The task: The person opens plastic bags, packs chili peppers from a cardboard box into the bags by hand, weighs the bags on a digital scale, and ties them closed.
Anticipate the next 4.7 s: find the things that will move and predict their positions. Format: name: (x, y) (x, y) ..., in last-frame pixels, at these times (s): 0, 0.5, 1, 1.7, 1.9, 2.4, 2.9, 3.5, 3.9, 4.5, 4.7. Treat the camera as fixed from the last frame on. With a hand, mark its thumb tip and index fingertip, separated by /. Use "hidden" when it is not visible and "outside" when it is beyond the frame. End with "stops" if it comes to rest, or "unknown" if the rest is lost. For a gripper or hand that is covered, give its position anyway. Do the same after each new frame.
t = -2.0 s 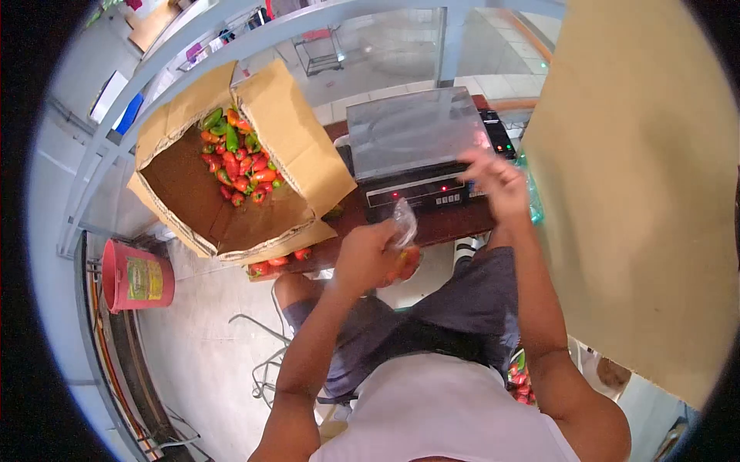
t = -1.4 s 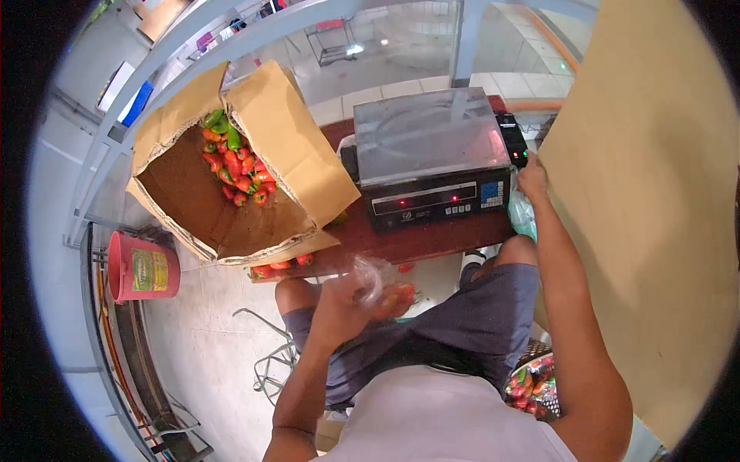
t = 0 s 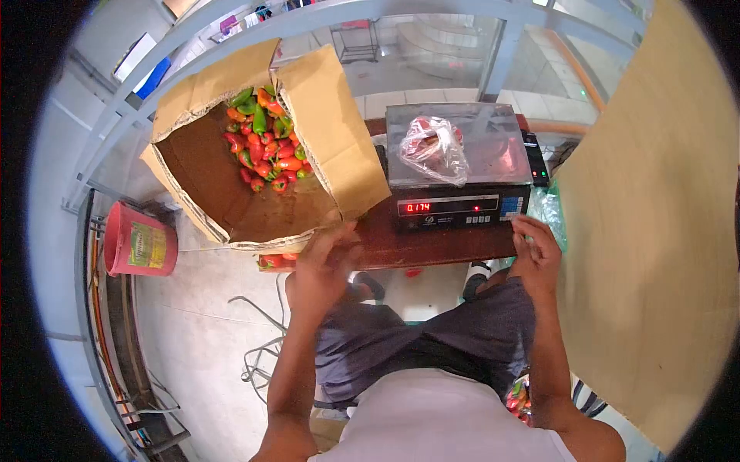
clear plastic bag of chili peppers: (432, 148) (432, 148) (432, 148) (432, 148) (432, 148) (442, 145) (446, 152) (449, 146) (425, 150) stops
yellow-orange chili pepper: hidden hidden hidden hidden hidden hidden hidden (440, 131) (281, 173) (306, 184) (306, 184)
left hand: (357, 252)/(351, 228) (343, 285)/(344, 275) (276, 191)/(272, 184) (287, 180)/(279, 176) (284, 175)/(271, 172) (428, 139)/(425, 127) (439, 156)/(432, 136) (444, 144)/(441, 126) (285, 176)/(272, 158) (274, 194)/(267, 186) (272, 190)/(268, 188)
right hand: (516, 238)/(517, 225) (510, 261)/(511, 252) (507, 259)/(509, 252) (510, 254)/(512, 249) (511, 255)/(512, 250) (515, 255)/(516, 250) stops

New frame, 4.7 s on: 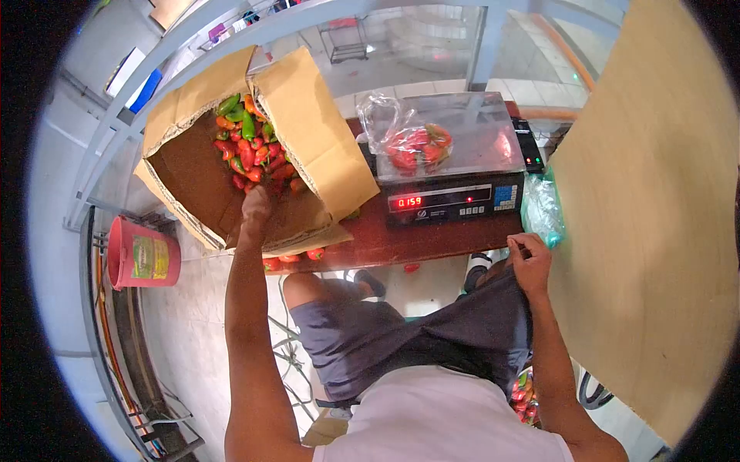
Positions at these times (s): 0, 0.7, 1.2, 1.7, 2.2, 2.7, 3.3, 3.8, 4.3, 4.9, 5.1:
clear plastic bag of chili peppers: (414, 144) (414, 144) (414, 144) (414, 144) (414, 144) (414, 144) (424, 141) (451, 340) (429, 395) (428, 393) (441, 353)
small red chili pepper: hidden (252, 210) (252, 214) (279, 185) hidden hidden hidden hidden hidden hidden hidden
left hand: (266, 194)/(261, 192) (244, 210)/(247, 200) (259, 222)/(249, 207) (271, 169)/(268, 167) (282, 163)/(272, 159) (221, 192)/(216, 180) (404, 150)/(389, 107) (485, 334)/(495, 316) (438, 300)/(425, 299) (398, 366)/(398, 353) (391, 353)/(381, 347)
right hand: (513, 242)/(515, 239) (511, 243)/(511, 240) (504, 246)/(506, 243) (503, 247)/(505, 242) (504, 245)/(506, 241) (399, 128)/(399, 107) (451, 117)/(436, 81) (446, 363)/(418, 321) (425, 434)/(419, 440) (409, 376)/(401, 375) (454, 358)/(445, 348)

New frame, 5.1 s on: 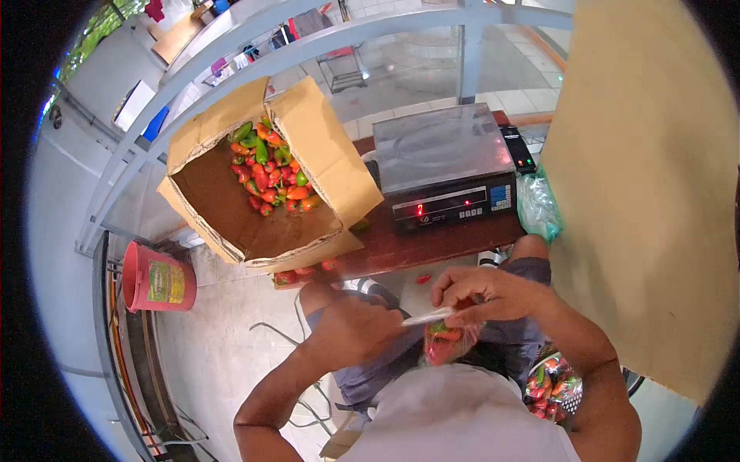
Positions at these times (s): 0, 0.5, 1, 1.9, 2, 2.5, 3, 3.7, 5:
clear plastic bag of chili peppers: (449, 340) (478, 332) (446, 307) (431, 311) (428, 266) (426, 274) (427, 264) (429, 283) (557, 373)
left hand: (398, 331)/(389, 325) (436, 293)/(441, 300) (391, 288)/(393, 287) (419, 287)/(416, 282) (422, 287)/(420, 287) (436, 275)/(426, 265) (446, 281)/(442, 261) (437, 310)/(431, 290) (425, 316)/(424, 300)
right hand: (455, 327)/(446, 320) (465, 303)/(461, 299) (434, 282)/(445, 275) (431, 296)/(417, 275) (432, 290)/(420, 274) (440, 266)/(436, 262) (451, 273)/(447, 270) (441, 300)/(441, 286) (560, 322)/(565, 327)

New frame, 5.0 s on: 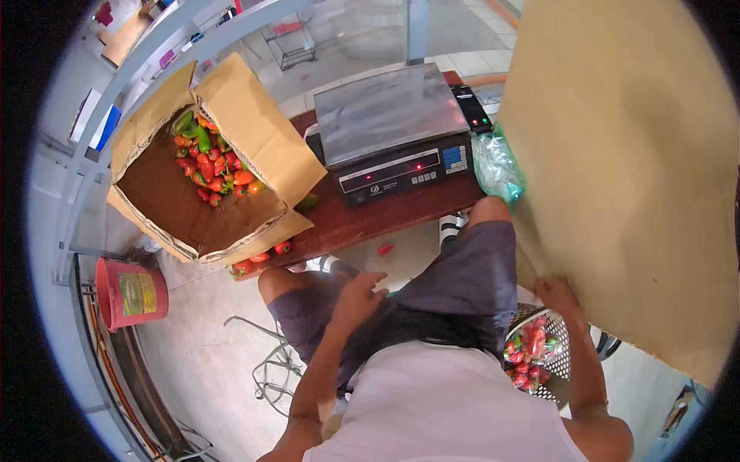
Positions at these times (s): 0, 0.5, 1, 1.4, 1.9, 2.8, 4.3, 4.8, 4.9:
crumpled empty clear plastic bag: hidden (492, 162) (495, 178) (401, 263) (353, 238) (373, 233) (366, 237) (340, 214) (331, 193)
left hand: (385, 292)/(383, 275) (378, 299)/(375, 283) (378, 293)/(374, 275) (392, 268)/(390, 256) (350, 266)/(347, 256) (348, 262)/(348, 261) (355, 257)/(348, 245) (328, 183)/(318, 172) (328, 184)/(315, 170)
right hand: (531, 287)/(537, 291) (498, 175)/(507, 178) (510, 204)/(515, 199) (429, 245)/(434, 234) (409, 239)/(419, 199) (415, 241)/(409, 229) (394, 256)/(385, 242) (480, 146)/(485, 129) (479, 144)/(485, 127)

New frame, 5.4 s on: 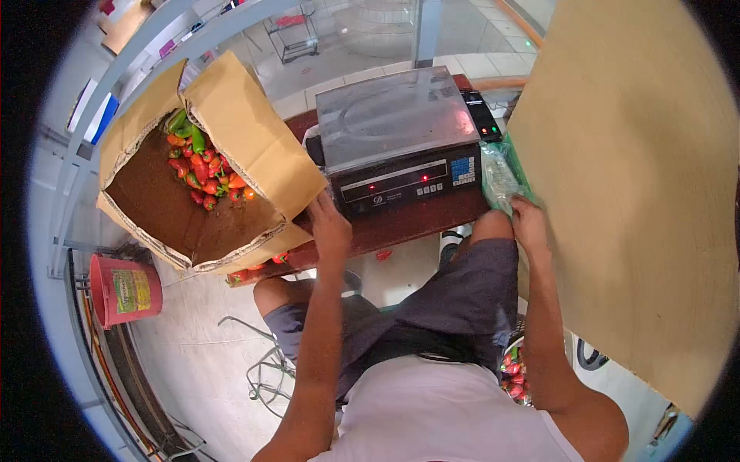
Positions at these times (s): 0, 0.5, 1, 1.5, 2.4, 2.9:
crumpled empty clear plastic bag: (327, 199) (323, 213) stops
flat empty clear plastic bag: (502, 191) (506, 189) (506, 197) (408, 278) (374, 264) (367, 261)
left hand: (333, 209)/(324, 184) (378, 294)/(382, 278) (372, 298)/(370, 283) (378, 278)/(378, 274) (293, 303)/(290, 288) (279, 287)/(271, 277)
right hand: (515, 207)/(511, 200) (505, 199)/(511, 192) (528, 214)/(533, 210) (451, 282)/(449, 266) (484, 213)/(481, 227) (473, 235)/(471, 242)

